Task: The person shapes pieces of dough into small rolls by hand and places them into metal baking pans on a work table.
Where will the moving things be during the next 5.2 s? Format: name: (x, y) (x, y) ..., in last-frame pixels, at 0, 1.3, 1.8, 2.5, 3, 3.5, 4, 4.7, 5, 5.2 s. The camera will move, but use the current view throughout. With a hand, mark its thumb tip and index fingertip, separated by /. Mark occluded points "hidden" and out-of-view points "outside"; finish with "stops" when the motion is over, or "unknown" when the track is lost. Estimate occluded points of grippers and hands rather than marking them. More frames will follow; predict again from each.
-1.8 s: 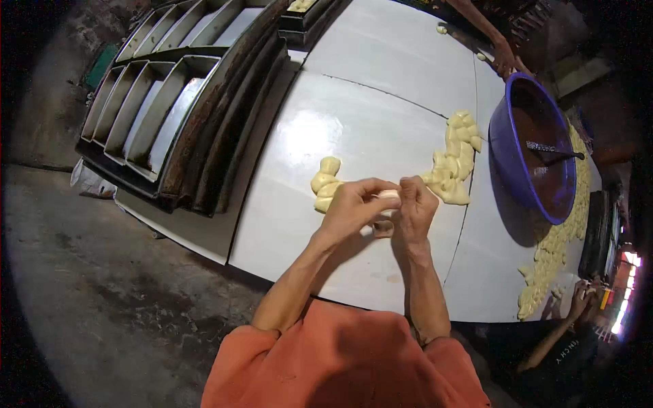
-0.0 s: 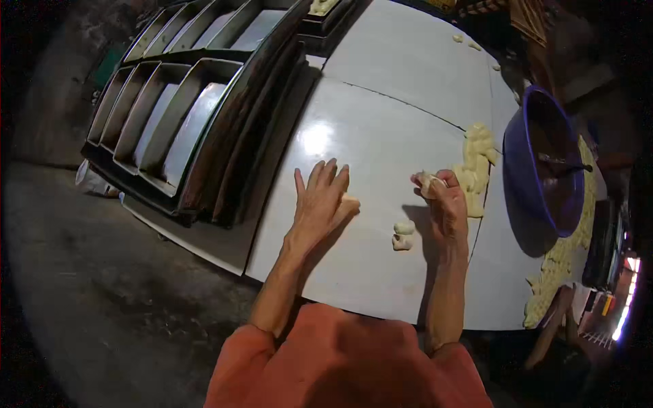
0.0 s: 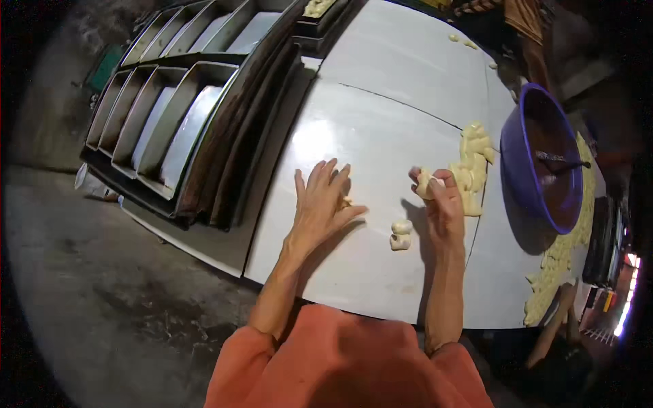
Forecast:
small filled dough roll: (428, 185) (537, 178) (543, 187) (435, 199) (430, 205) (423, 218) (413, 242) stops
small yellow dough lump: hidden hidden hidden hidden hidden hidden (435, 218) (402, 177) stops
left hand: (362, 202)/(353, 177) (445, 213)/(445, 200) (472, 222)/(468, 214) (432, 199)/(431, 195) (433, 205)/(432, 201) (431, 226)/(431, 220) (394, 216)/(390, 201) (322, 207)/(304, 188) (333, 200)/(313, 173) (322, 205)/(313, 180)
right hand: (429, 181)/(429, 176) (540, 170)/(536, 171) (547, 171)/(544, 170) (429, 210)/(438, 198) (427, 218)/(431, 204) (430, 212)/(435, 209) (422, 244)/(421, 236) (408, 185)/(408, 169) (337, 190)/(335, 172) (348, 192)/(346, 193)

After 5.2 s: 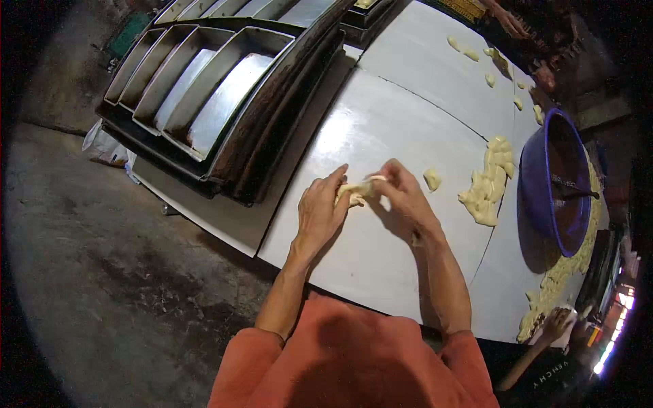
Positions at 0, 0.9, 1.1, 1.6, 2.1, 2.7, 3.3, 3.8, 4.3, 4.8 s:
small filled dough roll: (365, 189) (384, 189) (392, 194) (439, 200) (477, 223) (549, 193) (551, 210) (481, 197) (465, 207) (462, 215)
left hand: (348, 194)/(342, 167) (378, 199)/(376, 165) (377, 200)/(381, 191) (407, 206)/(391, 164) (486, 217)/(478, 174) (485, 235)/(485, 212) (510, 230)/(507, 221) (463, 190)/(464, 190) (469, 190)/(465, 188) (462, 207)/(466, 202)
right hand: (377, 184)/(375, 184) (379, 193)/(378, 190) (383, 197)/(384, 194) (442, 205)/(440, 187) (466, 224)/(474, 216) (548, 191)/(546, 188) (563, 198)/(557, 192) (472, 208)/(490, 187) (471, 207)/(467, 195) (469, 207)/(471, 207)

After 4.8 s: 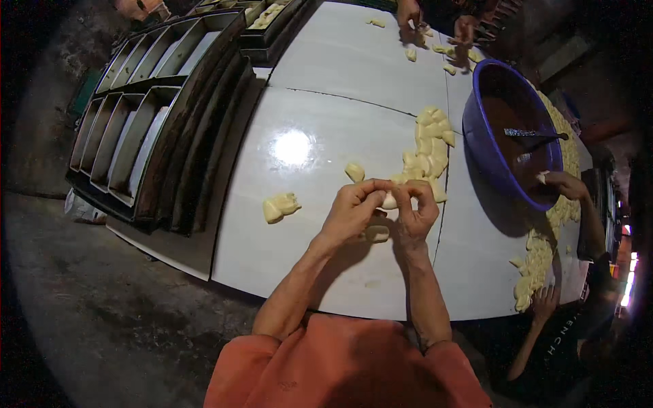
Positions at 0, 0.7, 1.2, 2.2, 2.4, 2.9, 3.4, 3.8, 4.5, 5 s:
small filled dough roll: (389, 200) (377, 218) stops
small filled dough roll: (288, 203) (290, 203) (295, 215) (332, 207) (335, 211) (346, 211) (393, 238) (415, 220) (451, 203) (462, 190)
small filled dough roll: (272, 210) (278, 216) (283, 221) (271, 224) stops
left hand: (387, 191)/(394, 185) (308, 206)/(296, 187) (289, 223)/(289, 212) (321, 218)/(323, 206) (317, 219)/(322, 211) (333, 211)/(333, 207) (341, 174)/(345, 171) (360, 175)/(349, 141) (459, 229)/(449, 188) (417, 208)/(415, 201)
right hand: (397, 189)/(401, 189) (385, 219)/(386, 208) (287, 222)/(285, 195) (326, 212)/(327, 188) (330, 214)/(331, 203) (345, 211)/(345, 204) (385, 253)/(378, 235) (413, 223)/(414, 210) (475, 191)/(468, 186) (493, 169)/(493, 171)

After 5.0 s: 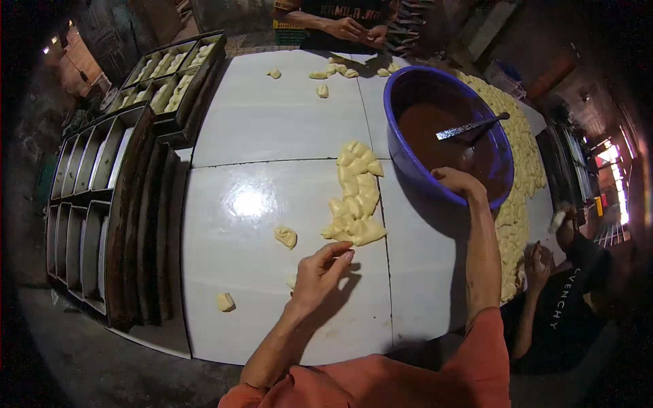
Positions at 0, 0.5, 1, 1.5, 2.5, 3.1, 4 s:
small filled dough roll: (390, 225) (398, 209) (318, 242) (314, 260) (348, 278) (336, 284) hidden
small filled dough roll: (225, 302) (225, 302) (225, 302) (225, 302) (225, 302) (264, 301) (359, 278)
left hand: (350, 256)/(349, 247) (375, 223)/(386, 221) (315, 244)/(320, 237) (307, 240)/(316, 238) (313, 276)/(311, 264) (261, 302)/(262, 289) (383, 293)/(353, 244)
right hand: (432, 178)/(433, 179) (413, 180)/(407, 179) (322, 254)/(324, 235) (319, 270)/(316, 246) (356, 278)/(355, 268) (324, 291)/(326, 272) (377, 257)/(367, 256)

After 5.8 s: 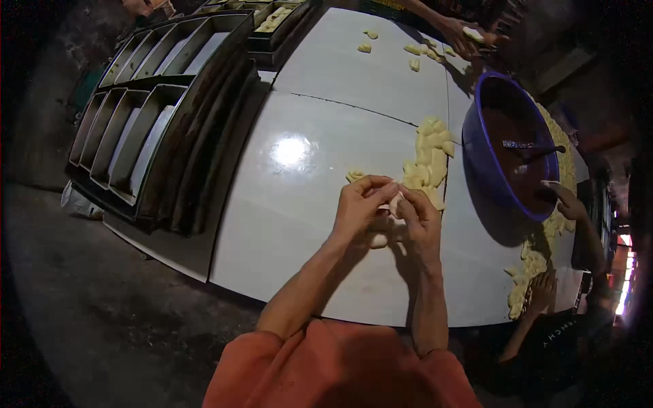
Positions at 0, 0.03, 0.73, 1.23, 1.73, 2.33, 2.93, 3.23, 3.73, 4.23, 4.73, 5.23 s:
small filled dough roll: (377, 241) (377, 241) (377, 241) (377, 241) (377, 241) (354, 238) (267, 245) stops
small filled dough roll: (380, 224) (380, 224) (380, 224) (380, 224) (369, 226) (355, 229) (267, 230) stops
small filled dough roll: hidden hidden hidden (396, 235) (396, 235) (371, 238) (286, 245) stops
small filled dough roll: (396, 203) (392, 202) (398, 211) (395, 222) (390, 223) (367, 228) (287, 231) stops
stretchy pale dough piece: hidden hidden hidden (429, 201) (429, 201) (429, 201) (429, 201) (429, 201) (422, 209) (436, 277) (399, 257) (371, 237)
left hand: (393, 186)/(391, 182) (392, 184)/(391, 182) (399, 215)/(400, 210) (390, 233)/(385, 196) (368, 258)/(380, 207) (352, 243)/(356, 224) (256, 249)/(245, 204) (374, 214)/(384, 192) (411, 195)/(417, 187) (409, 189)/(417, 184) (401, 230)/(404, 228) (359, 223)/(363, 222)
right hand: (397, 206)/(395, 191) (397, 209)/(396, 191) (403, 199)/(407, 201) (403, 225)/(400, 213) (386, 247)/(397, 208) (362, 248)/(365, 229) (331, 227)/(342, 206) (421, 201)/(436, 196) (419, 198)/(425, 199) (438, 286)/(435, 280) (392, 271)/(398, 233) (393, 227)/(387, 222)

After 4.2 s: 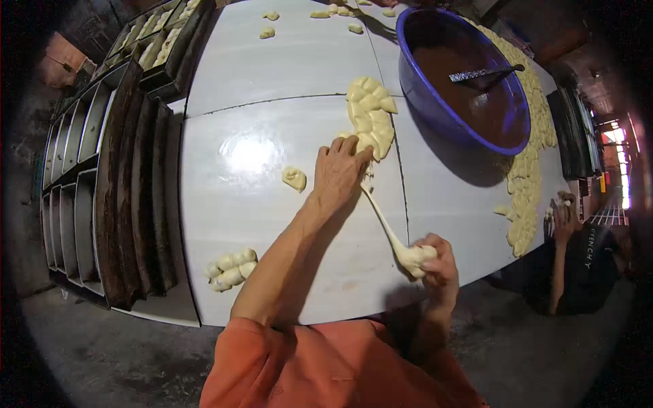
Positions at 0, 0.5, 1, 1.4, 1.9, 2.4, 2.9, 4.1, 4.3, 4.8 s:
stretchy pale dough piece: (413, 258) (363, 250) (327, 238) (357, 237) (374, 230) (416, 247) (385, 219) (449, 109) (460, 103) (367, 177)
left hand: (361, 165)/(368, 157) (360, 217)/(367, 210) (314, 223)/(320, 219) (364, 239)/(349, 188) (375, 235)/(374, 216) (376, 232)/(374, 210) (377, 223)/(373, 206) (392, 214)/(388, 200) (394, 211)/(390, 198) (356, 175)/(372, 176)
right hand: (421, 262)/(417, 255) (364, 263)/(360, 218) (350, 216)/(344, 211) (364, 229)/(359, 216) (379, 225)/(378, 215) (423, 245)/(417, 228) (389, 210)/(394, 199) (444, 115)/(443, 115) (450, 97)/(448, 104) (386, 160)/(378, 147)

